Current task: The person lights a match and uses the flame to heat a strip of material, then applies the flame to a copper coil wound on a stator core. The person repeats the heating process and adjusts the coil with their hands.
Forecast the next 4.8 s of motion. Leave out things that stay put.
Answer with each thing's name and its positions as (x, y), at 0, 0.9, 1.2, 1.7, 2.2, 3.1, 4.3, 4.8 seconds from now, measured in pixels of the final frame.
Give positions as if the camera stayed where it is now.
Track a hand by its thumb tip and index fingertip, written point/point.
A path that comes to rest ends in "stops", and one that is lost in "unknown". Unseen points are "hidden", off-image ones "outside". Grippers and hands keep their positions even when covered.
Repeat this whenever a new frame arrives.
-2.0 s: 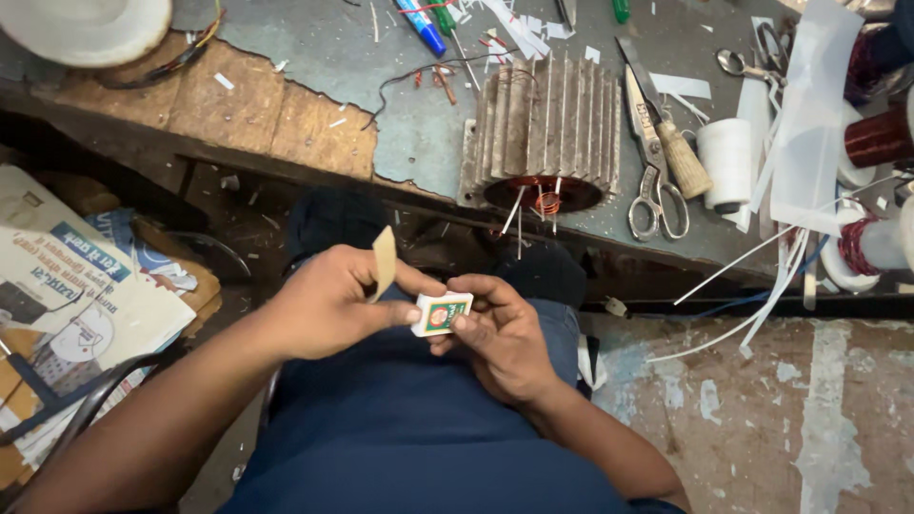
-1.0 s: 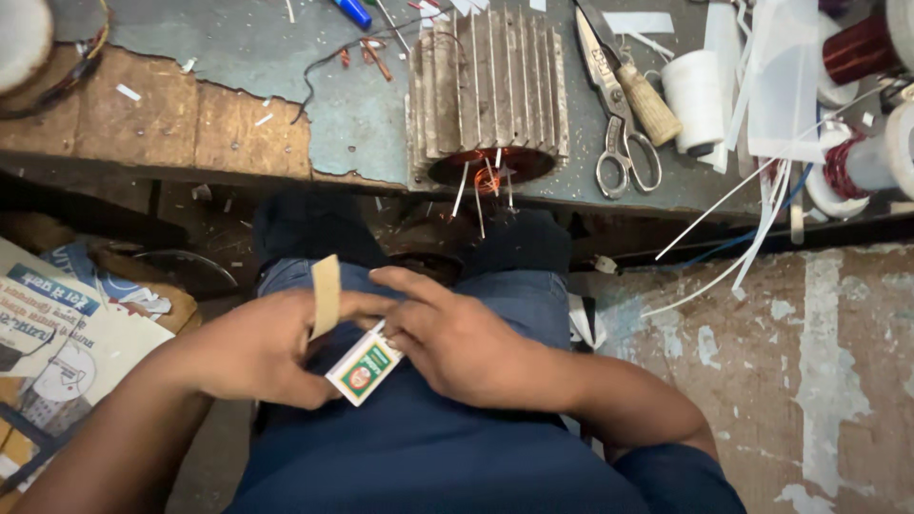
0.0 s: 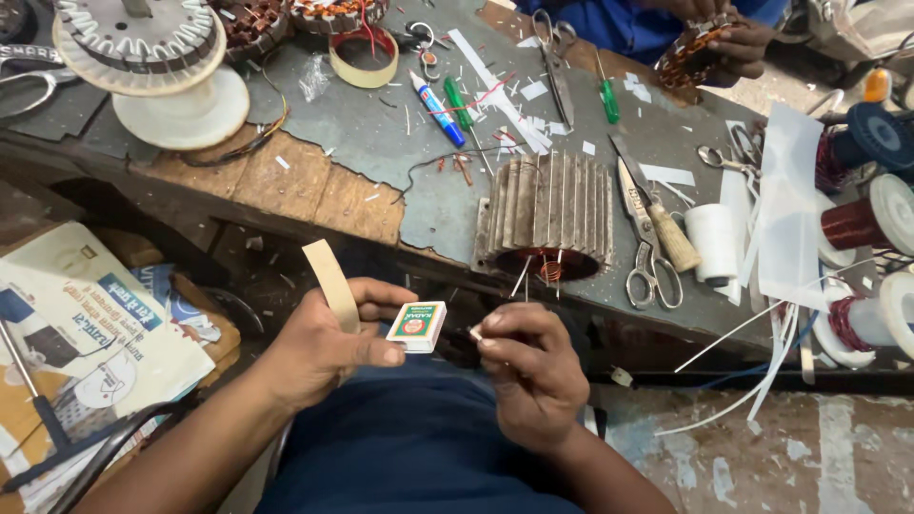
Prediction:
green and white matchbox: (417, 324) (387, 262) (415, 292) (419, 289) (425, 125) hidden hidden hidden
tan cardboard strip: (333, 286) (295, 245) (327, 262) (327, 261) (359, 221) (425, 309) (422, 311) (417, 313)
wooden matchstick: (477, 334) (485, 313) (493, 327) (475, 234) (489, 349) (470, 339) stops
left hand: (397, 353)/(408, 302) (375, 302)/(379, 257) (394, 320)/(406, 271) (397, 325)/(401, 275) (383, 246)/(393, 213) (451, 317)/(458, 316) stops
right hand: (486, 357)/(489, 348) (492, 340)/(497, 332) (495, 326)/(507, 320) (480, 233)/(483, 218) (499, 348)/(502, 333) (482, 338)/(479, 329) stops

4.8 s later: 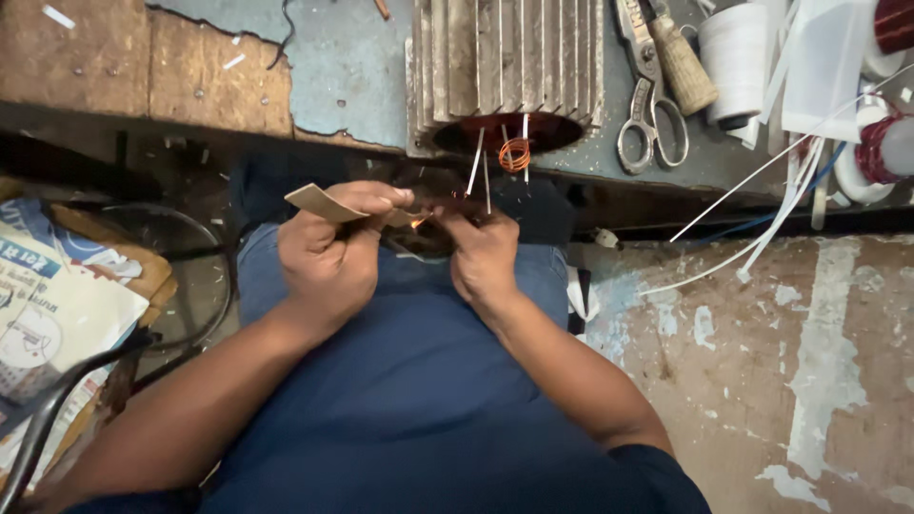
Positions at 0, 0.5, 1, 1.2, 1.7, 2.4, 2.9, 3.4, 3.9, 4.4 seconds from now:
tan cardboard strip: (331, 206) (343, 203) (333, 215) (329, 214) (323, 213) (331, 211) (340, 215) stops
left hand: (380, 202)/(384, 204) (385, 205)/(385, 206) (391, 210)/(389, 211) (387, 210)/(388, 210) (380, 207)/(380, 208) (392, 208)/(392, 206) (394, 208)/(394, 206) stops

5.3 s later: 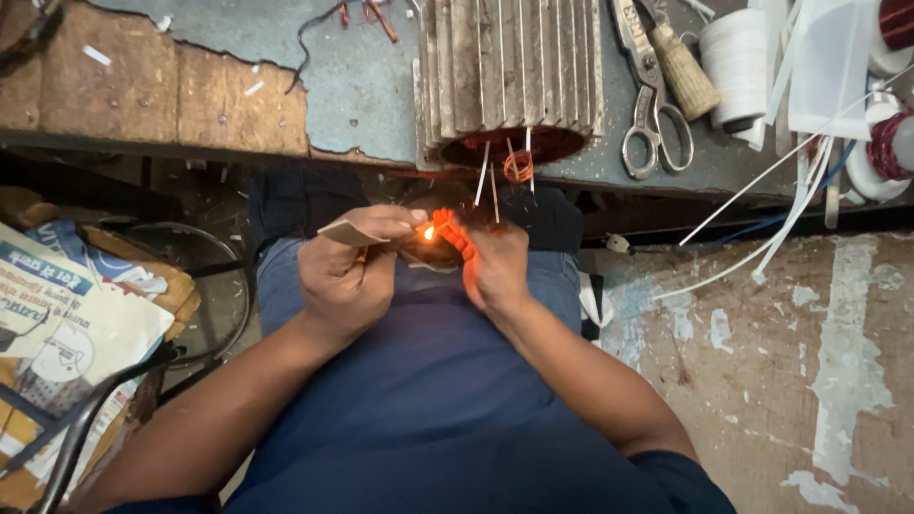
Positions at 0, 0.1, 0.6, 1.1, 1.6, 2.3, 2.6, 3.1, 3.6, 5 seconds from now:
tan cardboard strip: (354, 234) (349, 239) (353, 237) (358, 238) (352, 234) (352, 235) (358, 236) (440, 305) (484, 408) (626, 266)
left hand: (394, 233)/(401, 232) (393, 231)/(400, 229) (394, 235)/(404, 232) (400, 238)/(407, 235) (394, 235)/(401, 231) (391, 232)/(399, 230) (391, 233)/(403, 229) (432, 288)/(453, 286) (461, 376)/(478, 364) (398, 237)/(389, 225)
right hand: (459, 223)/(456, 212) (460, 223)/(456, 214) (458, 221)/(453, 216) (459, 223)/(450, 218) (460, 220)/(451, 215) (468, 217)/(467, 204) (462, 206)/(464, 202) (461, 303)/(476, 279) (490, 328)/(494, 311) (588, 257)/(613, 234)

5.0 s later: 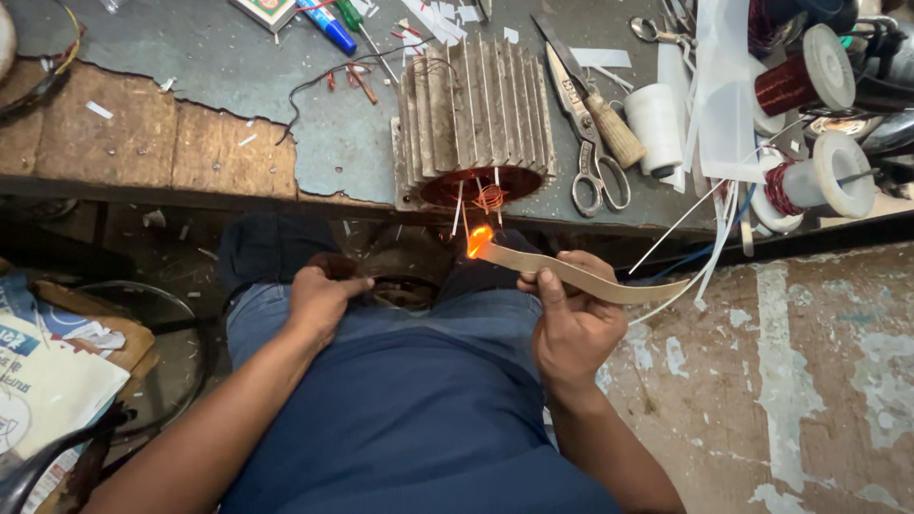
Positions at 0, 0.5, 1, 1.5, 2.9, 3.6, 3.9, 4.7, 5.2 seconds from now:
tan cardboard strip: (578, 278) (577, 279) (577, 280) (573, 278) (535, 295) (535, 292) (527, 288) (530, 289) (545, 290)
right hand: (548, 274)/(565, 254) (550, 274)/(566, 257) (549, 277)/(565, 261) (550, 275)/(563, 259) (505, 289)/(519, 279) (501, 285)/(514, 274) (496, 282)/(507, 273) (496, 284)/(508, 275) (512, 287)/(524, 277)

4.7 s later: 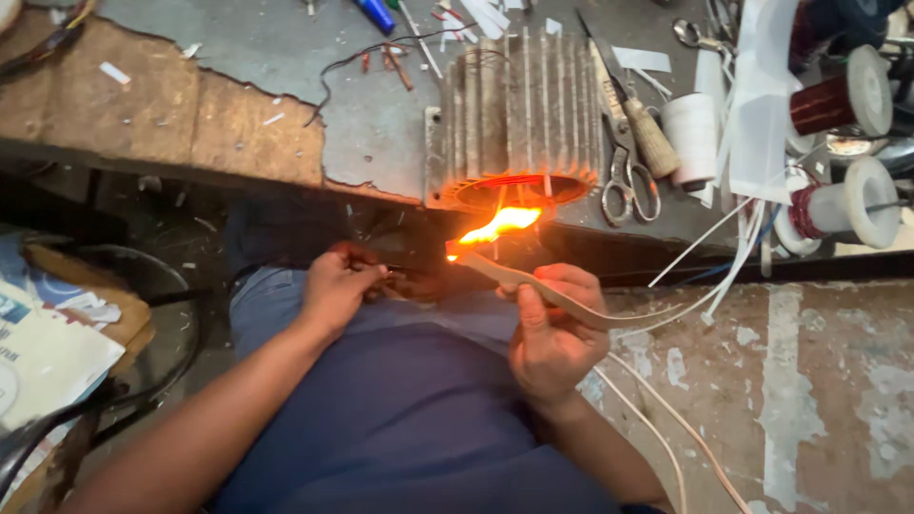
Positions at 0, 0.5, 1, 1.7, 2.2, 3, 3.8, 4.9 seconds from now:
tan cardboard strip: (560, 300) (574, 302) (582, 299) (610, 290) (612, 266) (617, 267) (624, 269) (633, 266)
right hand: (524, 291)/(539, 283) (539, 295)/(554, 287) (548, 292)/(562, 282) (594, 295)/(614, 284) (597, 269)/(612, 255) (597, 270)/(614, 257) (614, 270)/(626, 265) (614, 262)/(626, 253)

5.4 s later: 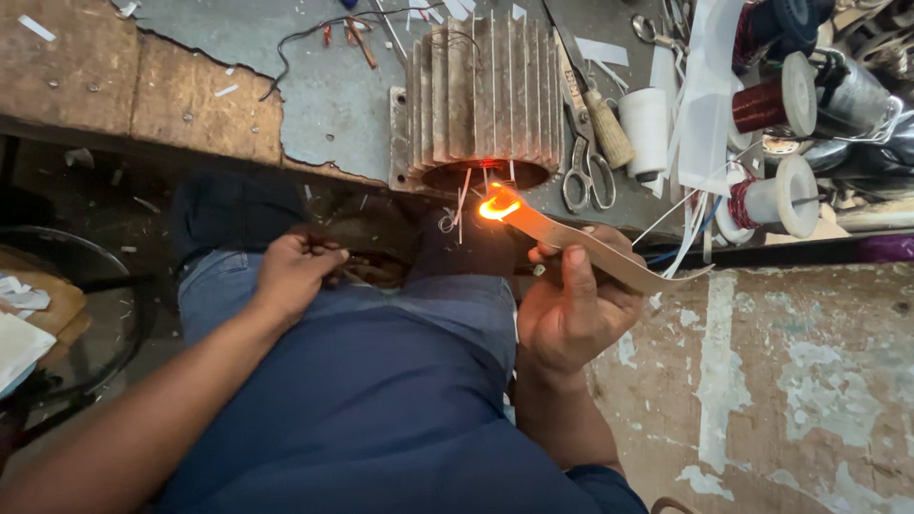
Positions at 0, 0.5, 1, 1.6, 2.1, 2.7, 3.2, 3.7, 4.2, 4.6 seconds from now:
tan cardboard strip: (593, 250) (601, 258) (597, 259) (594, 264) (565, 279) (571, 280) (560, 265) (553, 259) (533, 268) (420, 256)
left hand: (345, 251)/(341, 247) (344, 253)/(340, 249) (340, 255)/(339, 247) (340, 254)/(335, 249) (341, 256)/(337, 250) (340, 256)/(335, 250) (338, 256)/(334, 250) (338, 255)/(333, 250) (339, 260)/(335, 252) (377, 283)/(361, 269)
right hand: (577, 250)/(592, 234) (583, 256)/(595, 248) (581, 256)/(593, 250) (571, 260)/(585, 251) (542, 273)/(552, 260) (542, 271)/(556, 258) (534, 256)/(547, 241) (528, 250)/(539, 237) (510, 268)/(520, 253) (412, 264)/(418, 256)

